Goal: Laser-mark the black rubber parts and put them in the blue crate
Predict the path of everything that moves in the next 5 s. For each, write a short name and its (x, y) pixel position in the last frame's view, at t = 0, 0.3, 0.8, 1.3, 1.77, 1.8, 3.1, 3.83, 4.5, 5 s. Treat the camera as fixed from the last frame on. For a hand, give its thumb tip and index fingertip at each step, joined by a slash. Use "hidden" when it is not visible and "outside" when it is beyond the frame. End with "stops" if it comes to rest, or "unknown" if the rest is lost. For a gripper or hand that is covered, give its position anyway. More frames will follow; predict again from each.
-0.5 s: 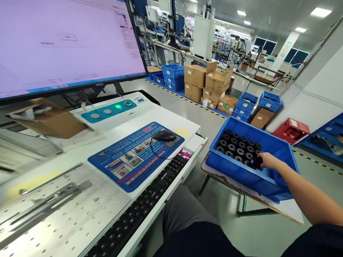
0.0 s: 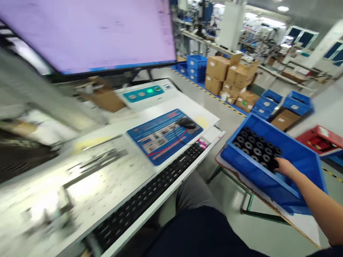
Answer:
black rubber part: hidden outside outside outside (62, 219) (64, 214) (67, 200) stops

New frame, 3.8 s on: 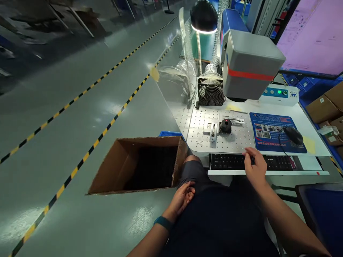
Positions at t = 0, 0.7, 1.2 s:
right hand: (247, 156)/(245, 149) (241, 171)/(241, 162) (238, 144)/(240, 135)

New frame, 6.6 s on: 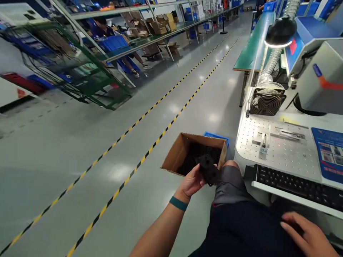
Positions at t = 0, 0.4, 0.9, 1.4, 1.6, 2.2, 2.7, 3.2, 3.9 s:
black rubber part: (211, 175) (280, 222) (304, 176) (282, 136) stops
black rubber part: (205, 163) (256, 219) (235, 202) (223, 192) (223, 191) (225, 192) stops
left hand: (201, 163)/(211, 161) (266, 205)/(276, 220) (243, 181)/(250, 189) (228, 183)/(232, 181) (227, 180)/(233, 183) (228, 179)/(234, 182) (227, 180)/(234, 182) (228, 181)/(236, 184) (229, 181)/(236, 184)
right hand: (282, 227)/(282, 224) (295, 233)/(268, 206) (294, 180)/(300, 167) (273, 135)/(287, 136) (275, 141)/(285, 139) (275, 141)/(282, 140) (277, 141)/(280, 141) (305, 166)/(300, 158) (300, 186)/(293, 177)

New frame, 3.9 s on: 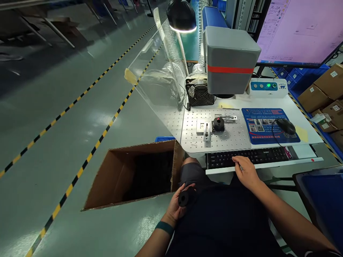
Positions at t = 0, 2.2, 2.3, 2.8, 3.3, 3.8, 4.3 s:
black rubber part: (218, 124) outside outside hidden hidden hidden hidden
black rubber part: (186, 197) hidden hidden hidden (225, 190) (215, 176) (220, 127)
right hand: (238, 163)/(232, 158) outside outside unknown

